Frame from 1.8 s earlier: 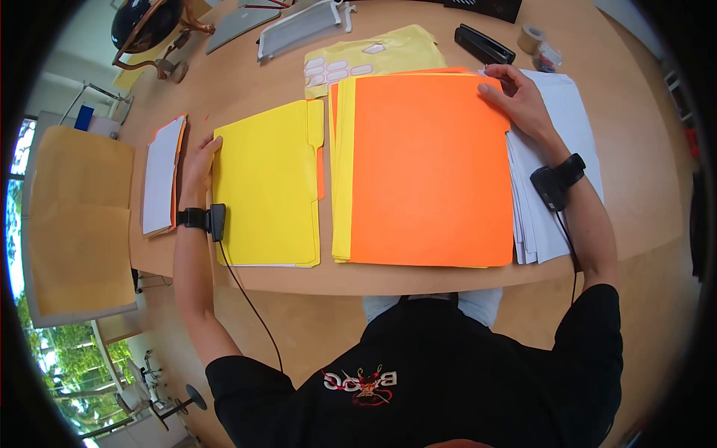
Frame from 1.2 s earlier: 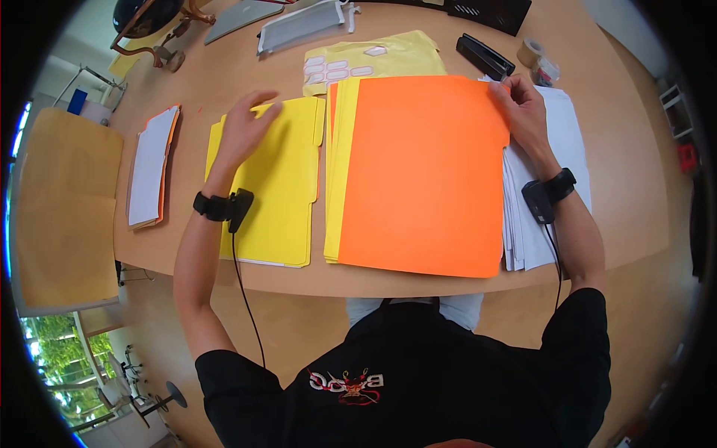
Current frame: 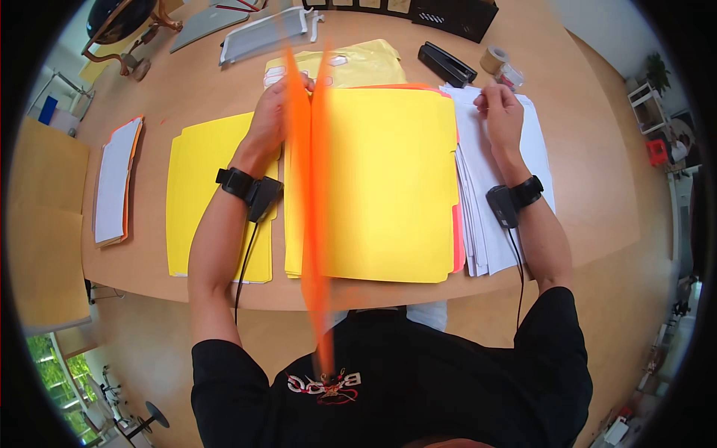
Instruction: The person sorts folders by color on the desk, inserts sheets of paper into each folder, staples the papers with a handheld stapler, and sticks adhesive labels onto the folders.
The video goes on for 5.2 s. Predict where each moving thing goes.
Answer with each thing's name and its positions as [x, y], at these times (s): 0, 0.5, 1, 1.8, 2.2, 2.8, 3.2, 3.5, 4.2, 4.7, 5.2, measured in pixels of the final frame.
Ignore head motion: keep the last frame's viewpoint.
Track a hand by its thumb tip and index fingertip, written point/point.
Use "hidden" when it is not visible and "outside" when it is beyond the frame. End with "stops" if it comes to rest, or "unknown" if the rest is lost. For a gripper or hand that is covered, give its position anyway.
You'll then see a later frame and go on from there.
orange folder: [310, 185] [383, 186] [328, 186] [306, 185] stops
white paper sheets: [507, 179] [507, 179] [504, 179] [480, 157] [383, 185] [377, 193] stops
black stapler: [447, 65] [447, 65] [447, 65] [447, 65] [447, 65] [442, 65] [387, 26] [305, 66] [446, 64] [418, 60] [418, 60]
left hand: [302, 76]/[318, 80] [302, 79]/[319, 85] [304, 75]/[307, 86] [233, 163]/[239, 169] [245, 127]/[250, 132] [266, 98]/[271, 101] [280, 79]/[285, 82] [282, 79]/[287, 81] [282, 81]/[288, 78] [272, 82]/[276, 86] [300, 88]/[296, 91]
right hand: [491, 82]/[480, 92] [469, 110]/[472, 105] [524, 137]/[537, 133] [546, 84]/[534, 85] [430, 109]/[428, 109] [445, 66]/[461, 52] [380, 44]/[400, 34] [303, 84]/[318, 65] [446, 74]/[461, 58] [393, 172]/[373, 124] [397, 174]/[376, 128]

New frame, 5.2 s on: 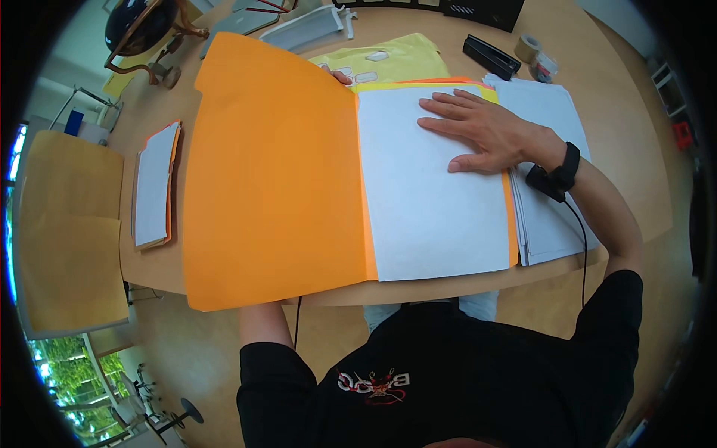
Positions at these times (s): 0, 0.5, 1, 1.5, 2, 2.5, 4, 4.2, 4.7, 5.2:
orange folder: [355, 185] [451, 178] [446, 180] [439, 184] [435, 183] [432, 182] [258, 185] [258, 185] [258, 185] hidden
yellow folder with end tab: hidden hidden [356, 203] [356, 203] [356, 203] [356, 203] [429, 174] [430, 175] [437, 180] [357, 182]
left hand: [346, 84]/[343, 87] [380, 84]/[374, 72] [384, 118]/[383, 105] [386, 115]/[385, 104] [387, 114]/[385, 100] [381, 106]/[383, 102] [380, 113]/[375, 77] [378, 111]/[375, 78] [385, 107]/[372, 92] [339, 82]/[351, 80]
right hand: [452, 166]/[428, 121] [476, 161]/[459, 131] [481, 112]/[468, 82] [365, 83]/[360, 67] [383, 98]/[391, 82] [506, 82]/[502, 80] [502, 109]/[502, 105] [506, 107]/[503, 104] stops

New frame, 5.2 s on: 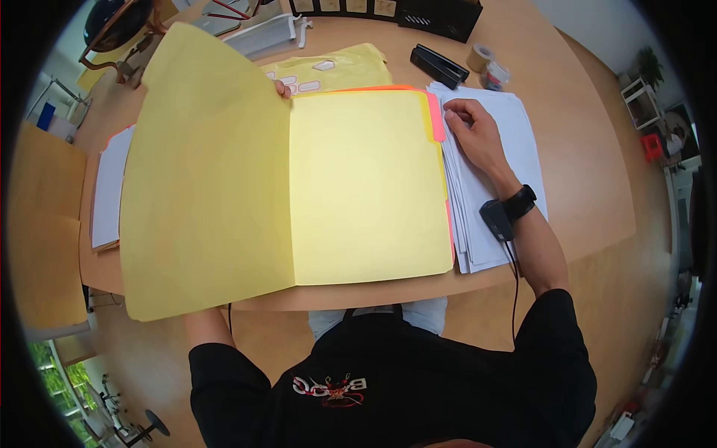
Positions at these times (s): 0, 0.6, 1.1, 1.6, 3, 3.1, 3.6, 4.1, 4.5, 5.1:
white paper sheets: [496, 179] [496, 179] [496, 179] [492, 176] [471, 122] [456, 118] [359, 185] stops
black stapler: [439, 66] [439, 66] [439, 66] [439, 66] [439, 66] [439, 66] [439, 66] [439, 66] [439, 66] [369, 33]
left hand: [279, 90]/[292, 88] [277, 104]/[291, 102] [274, 114]/[288, 110] [271, 129]/[285, 123] [245, 152]/[258, 144] [244, 154]/[256, 146] [243, 167]/[254, 157] [240, 178]/[252, 167] [240, 187]/[251, 175] [243, 199]/[253, 186]
right hand: [448, 116]/[447, 107] [517, 127]/[530, 126] [474, 114]/[476, 99] [518, 124]/[527, 128] [517, 43]/[512, 40] [504, 35]/[500, 36] [403, 103]/[401, 102] [400, 112]/[404, 114] [426, 69]/[446, 43] [360, 47]/[375, 40]

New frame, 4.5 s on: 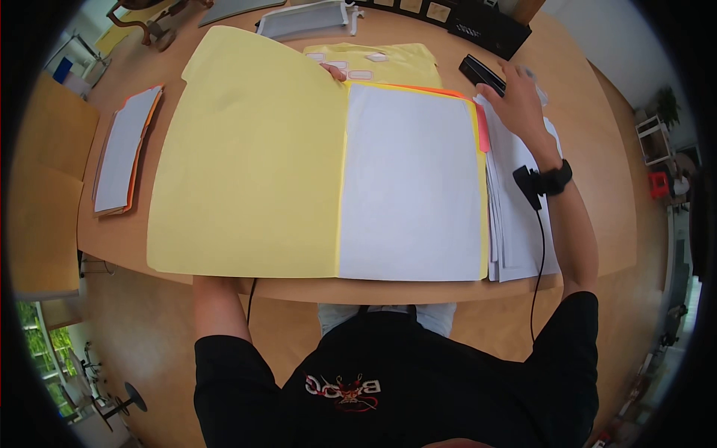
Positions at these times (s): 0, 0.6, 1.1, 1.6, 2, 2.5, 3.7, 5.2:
yellow folder with end tab: [339, 179] [342, 178] [342, 181] [342, 180] [342, 179] [430, 185] [432, 185] [412, 192]
black stapler: [484, 76] [436, 36] [467, 45] [482, 77] stops
left hand: [284, 165]/[295, 155] [287, 179]/[297, 166] [283, 194]/[293, 180] [277, 205]/[286, 189] [274, 206]/[282, 191] [363, 91]/[363, 86] [366, 103]/[356, 114] [366, 116]/[360, 113]
right hand: [482, 81]/[502, 60] [428, 48]/[437, 43] [459, 58]/[479, 51] [478, 85]/[494, 81] [370, 134]/[363, 101] [369, 133]/[363, 97] [464, 83]/[462, 65] [482, 101]/[481, 94]

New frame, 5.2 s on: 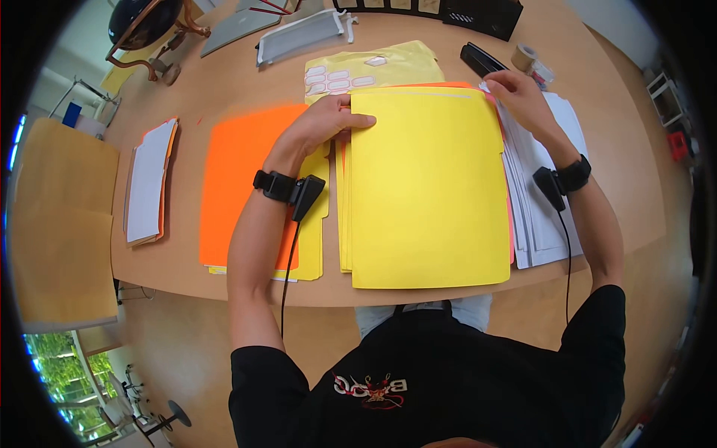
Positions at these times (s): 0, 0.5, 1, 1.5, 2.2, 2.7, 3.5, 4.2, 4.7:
yellow folder with end tab: [429, 188] [433, 185] [230, 175] [263, 191] [263, 191] [263, 191] [263, 191] hidden hidden
yellow folder with middle tab: hidden hidden [422, 181] [422, 181] [427, 179] [438, 186] [461, 189] [373, 191] [367, 195]
left hand: [375, 121]/[369, 118] [377, 121]/[371, 115] [170, 123]/[182, 121] [252, 124]/[247, 117] [364, 101]/[358, 96] [375, 112]/[365, 83] [386, 113]/[389, 105] [330, 89]/[344, 91] [308, 99]/[326, 95]
right hand: [486, 87]/[485, 80] [496, 99]/[488, 94] [491, 108]/[488, 97] [490, 108]/[488, 97] [488, 114]/[487, 91] [492, 105]/[492, 99] [486, 117]/[483, 99] [505, 107]/[511, 116] [514, 102]/[513, 94]

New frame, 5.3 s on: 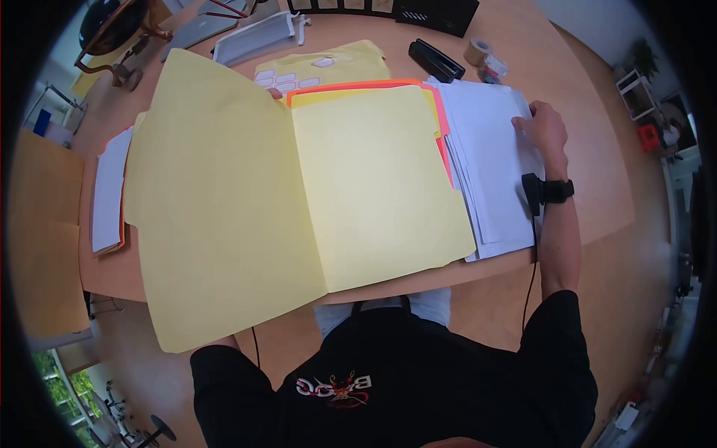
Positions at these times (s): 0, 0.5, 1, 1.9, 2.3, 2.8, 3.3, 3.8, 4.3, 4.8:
yellow folder with middle tab: [309, 199] [311, 197] [310, 195] [310, 195] [308, 195] [307, 194] [307, 196] [305, 197] [395, 178] [396, 184]
white paper sheets: [499, 166] [514, 155] [443, 175] [377, 186] [380, 185] [380, 185] [380, 185] [375, 183] hidden hidden
black stapler: [437, 60] [437, 60] [437, 60] [437, 60] [432, 61] [310, 54] [429, 59] [437, 58] stops
left hand: [274, 106]/[291, 103] [273, 113]/[290, 108] [260, 116]/[277, 110] [258, 116]/[274, 111] [259, 97]/[278, 94] [270, 82]/[285, 82] [284, 81]/[297, 81] [287, 88]/[298, 89] [314, 109]/[310, 92] [322, 122]/[315, 108]
right hand: [518, 121]/[532, 117] [554, 92]/[558, 90] [478, 84]/[478, 88] [415, 106]/[421, 106] [428, 69]/[447, 58] [306, 68]/[317, 59] [426, 65]/[441, 56] [404, 98]/[414, 84] [409, 124]/[403, 99] [426, 86]/[423, 80]

